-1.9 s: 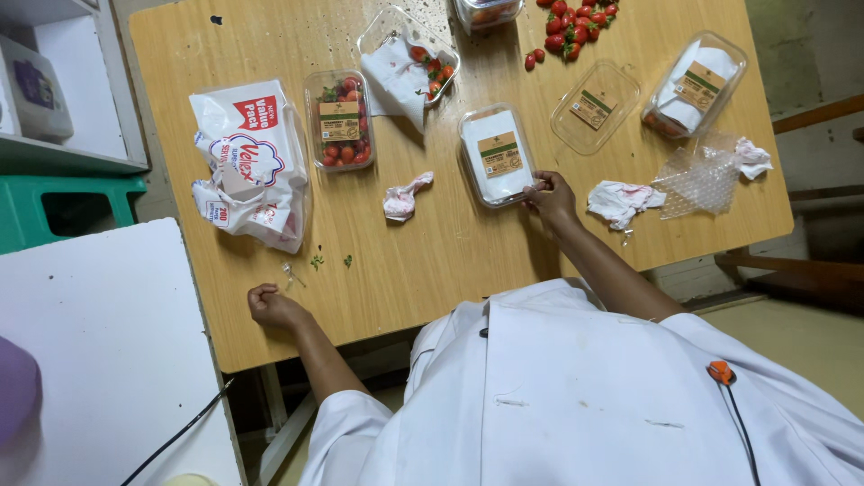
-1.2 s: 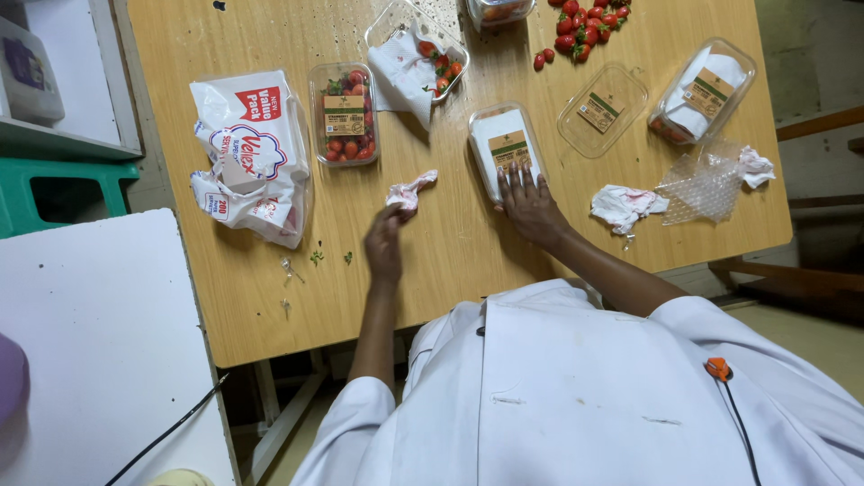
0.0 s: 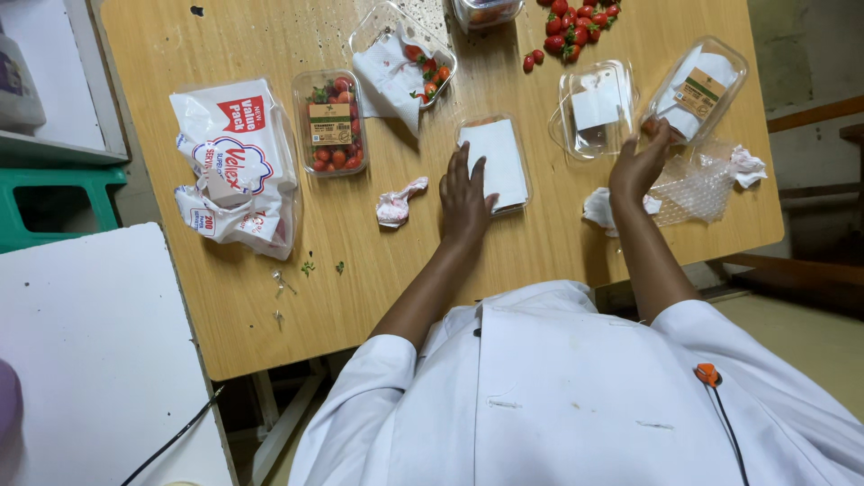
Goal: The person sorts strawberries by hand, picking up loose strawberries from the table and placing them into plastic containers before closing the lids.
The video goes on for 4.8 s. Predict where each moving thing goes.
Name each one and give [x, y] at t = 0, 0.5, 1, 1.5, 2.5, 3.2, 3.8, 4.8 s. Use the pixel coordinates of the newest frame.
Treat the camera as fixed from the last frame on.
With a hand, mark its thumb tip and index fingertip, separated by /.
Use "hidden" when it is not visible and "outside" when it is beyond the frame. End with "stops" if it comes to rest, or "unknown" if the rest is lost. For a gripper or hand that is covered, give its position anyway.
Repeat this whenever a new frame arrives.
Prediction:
folded white napkin: [495, 163] [503, 136] [498, 150] [521, 144] [433, 220] [383, 273] stops
white paper liner: hidden hidden hidden hidden [521, 142] [540, 145] [553, 152] [553, 152]
clear punnet with stained tissue: [402, 62] [402, 62] [402, 62] [402, 62] [402, 62] [402, 62] [415, 64] [541, 163]
left hand: [490, 188]/[482, 157] [507, 194]/[509, 178] [477, 162]/[475, 157] [465, 171]/[462, 163] [419, 202]/[432, 200] [407, 126]/[389, 119] [414, 99]/[399, 102] [538, 184]/[526, 186]
right hand: [638, 136]/[647, 126] [507, 190]/[505, 168] [512, 201]/[515, 182] [532, 171]/[536, 165] [531, 157]/[530, 148] [518, 197]/[521, 172] [519, 192]/[514, 176] [520, 136]/[505, 127]

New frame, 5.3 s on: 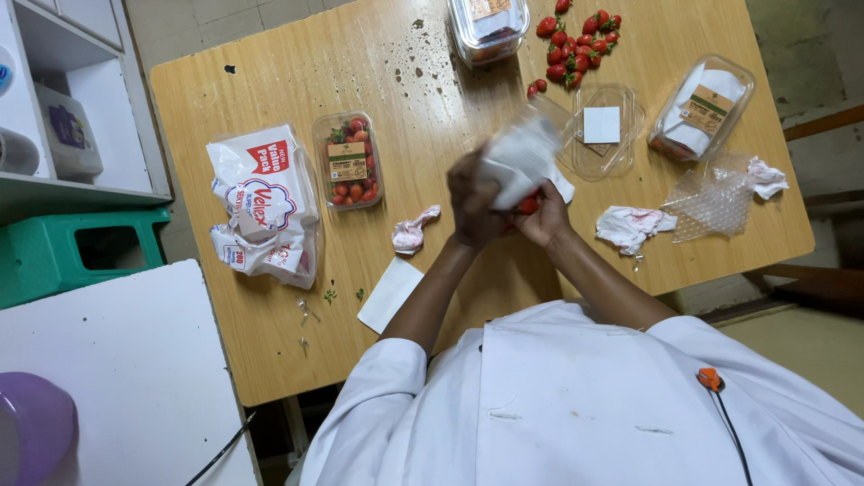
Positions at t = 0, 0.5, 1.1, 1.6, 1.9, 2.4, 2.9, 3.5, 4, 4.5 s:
clear strawberry punnet with paper liner: [524, 203] [502, 191] [502, 191] [502, 191] [502, 191] [494, 195] [505, 191] stops
clear plastic lid with brown label: [602, 126] [602, 126] [602, 126] [602, 126] [602, 126] [602, 126] [602, 126] [601, 126] [629, 107] [505, 182]
white paper liner: [560, 185] [560, 185] [560, 185] [539, 174] [532, 174] [512, 177] [512, 190] [503, 191] stops
clear punnet with stained tissue: [524, 153] [421, 103] [415, 98] stops
left hand: [529, 196]/[514, 195] [409, 114]/[393, 117] [498, 188]/[506, 170] [509, 209]/[515, 184] [490, 204]/[474, 178] [468, 178]/[468, 162] [500, 221]/[496, 167] [492, 223]/[487, 210] [491, 210]/[474, 190] [496, 202]/[475, 178]
right hand: [513, 196]/[522, 178] [511, 208]/[503, 184] [509, 222]/[501, 208] [558, 186]/[559, 181] [555, 184]/[567, 190] [510, 221]/[513, 213] [492, 257]/[493, 234] [568, 160]/[603, 129] [612, 150]/[625, 135] [547, 216]/[548, 196]

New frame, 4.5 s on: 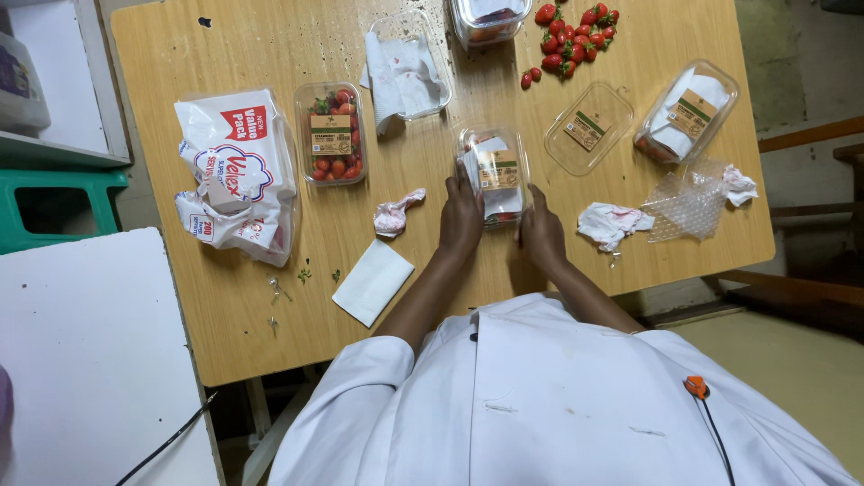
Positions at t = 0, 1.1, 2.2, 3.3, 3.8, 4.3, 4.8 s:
clear strawberry punnet with paper liner: [493, 180] [490, 180] [503, 186] [515, 224] [571, 196] [640, 160] [700, 142]
clear plastic lid with brown label: [494, 171] [490, 174] [507, 188] [518, 230] [581, 200] [653, 162] [711, 151]
white paper liner: [491, 182] [489, 191] [488, 187] [505, 212] [556, 189] [619, 158] [672, 148]
left hand: [483, 192]/[463, 165] [476, 163]/[449, 139] [455, 205]/[444, 159] [454, 244]/[446, 202] [497, 239]/[478, 208] [542, 232]/[523, 210] [597, 180]/[560, 146]
right hand: [531, 209]/[533, 190] [505, 161]/[514, 135] [567, 126]/[534, 128] [561, 192]/[563, 185] [607, 162]/[606, 146] [675, 114]/[664, 97] [709, 78]/[677, 75]

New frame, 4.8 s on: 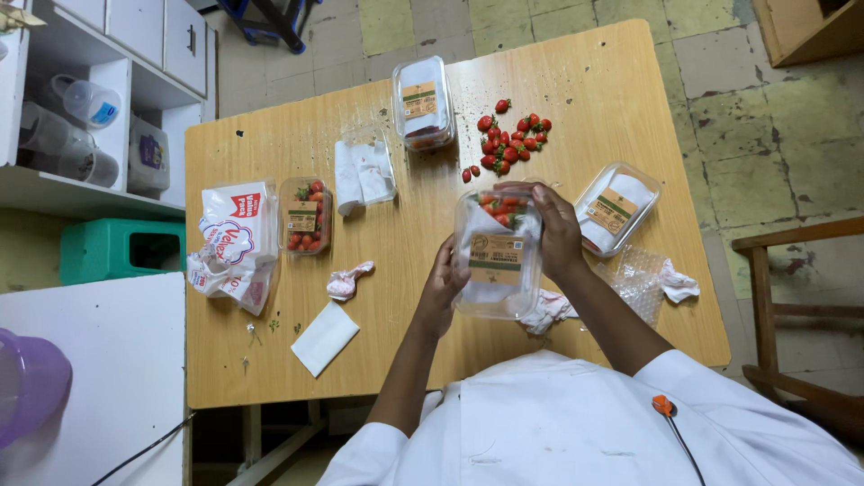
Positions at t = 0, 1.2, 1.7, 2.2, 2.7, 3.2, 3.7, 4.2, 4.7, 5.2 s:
clear strawberry punnet with paper liner: [497, 248] [617, 194] [624, 203] [586, 128] [581, 138] stops
clear plastic lid with brown label: [497, 257] [615, 185] [621, 198] [582, 119] [569, 120] [569, 120] [569, 120] hidden hidden hidden
white paper liner: [489, 250] [614, 186] [623, 200] [587, 120] [580, 121] hidden hidden hidden hidden hidden
clear punnet of strawberries: [305, 216] [305, 216] [305, 216] [305, 216] [305, 216] [322, 241] [355, 350] [383, 369] [379, 362] [395, 366]
clear plastic lid with brown label: [302, 215] [302, 215] [302, 215] [302, 215] [302, 215] [321, 238] [357, 349] [391, 372] [394, 361] [406, 367]
closed labelled punnet with white paper: [614, 209] [614, 209] [616, 231] [591, 145] [581, 147] hidden hidden hidden hidden hidden
small crumpled stained tissue: [346, 281] [346, 281] [346, 281] [346, 281] [283, 300] [276, 299] stops
left hand: [465, 268]/[457, 236] [464, 256]/[471, 241] [473, 257]/[480, 245] [444, 283]/[440, 273] [317, 289]/[316, 277] [334, 271]/[331, 274] [357, 306]/[387, 315] [405, 326]/[429, 317] [401, 310]/[426, 294] [435, 305]/[441, 316]
right hand: [545, 192]/[523, 188] [626, 225]/[651, 217] [640, 246]/[640, 245] [616, 160]/[605, 155] [557, 340]/[538, 314] [442, 310]/[432, 291] [384, 302]/[383, 293] [419, 356]/[408, 317] [397, 327]/[397, 301] [372, 365]/[398, 343]

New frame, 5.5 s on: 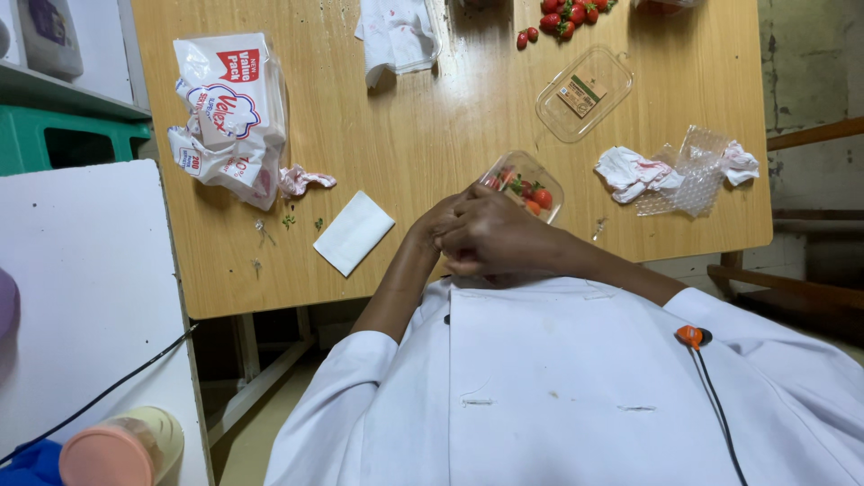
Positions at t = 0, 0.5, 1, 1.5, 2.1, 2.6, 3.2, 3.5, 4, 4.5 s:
clear punnet of strawberries: [517, 198] [423, 155] [446, 161] [449, 171] [438, 177] [446, 137] stops
clear plastic lid with brown label: [520, 198] [427, 151] [442, 147] [473, 134] [584, 88] [532, 149] [475, 96] [500, 145] [506, 167] [514, 202]
left hand: [480, 194]/[491, 196] [373, 158]/[431, 129] [397, 171]/[427, 143] [431, 169]/[393, 150] [416, 176]/[411, 163] [455, 159]/[460, 162] [480, 163]/[480, 136] [471, 190]/[467, 149] [459, 204]/[475, 168] [496, 146]/[505, 143]
right hand: [439, 274]/[451, 247] [444, 226]/[427, 187] [451, 213]/[445, 160] [513, 118]/[500, 104] [646, 71]/[628, 78] [542, 151]/[539, 161] [515, 151]/[520, 146] outside/[732, 8] [561, 103]/[558, 56] [505, 140]/[529, 90]

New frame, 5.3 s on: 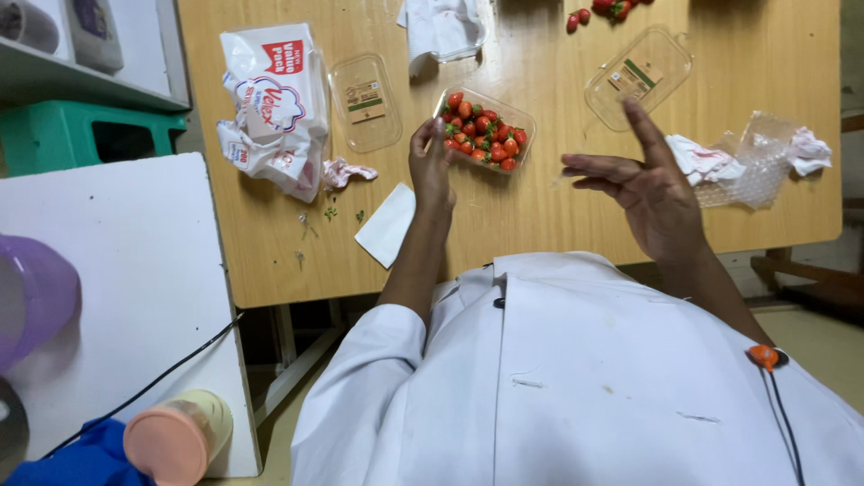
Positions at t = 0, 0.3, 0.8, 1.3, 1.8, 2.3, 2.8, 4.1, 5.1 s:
clear plastic lid with brown label: [637, 78] [637, 78] [637, 78] [637, 78] [637, 78] [637, 78] [637, 78] [626, 50] [560, 186]
left hand: [419, 135]/[425, 139] [526, 158]/[525, 138] [524, 166]/[524, 158] [532, 166]/[534, 157] [474, 191]/[459, 167] [323, 238]/[317, 241] [325, 240]/[326, 235] [407, 204]/[405, 189] [552, 124]/[555, 118]
right hand: [673, 169]/[637, 89] [603, 172]/[577, 104] [608, 156]/[557, 118] [594, 166]/[527, 163] [525, 204]/[507, 169] [568, 173]/[578, 124] [671, 106]/[672, 92] [691, 28]/[682, 40] [577, 131]/[578, 130]

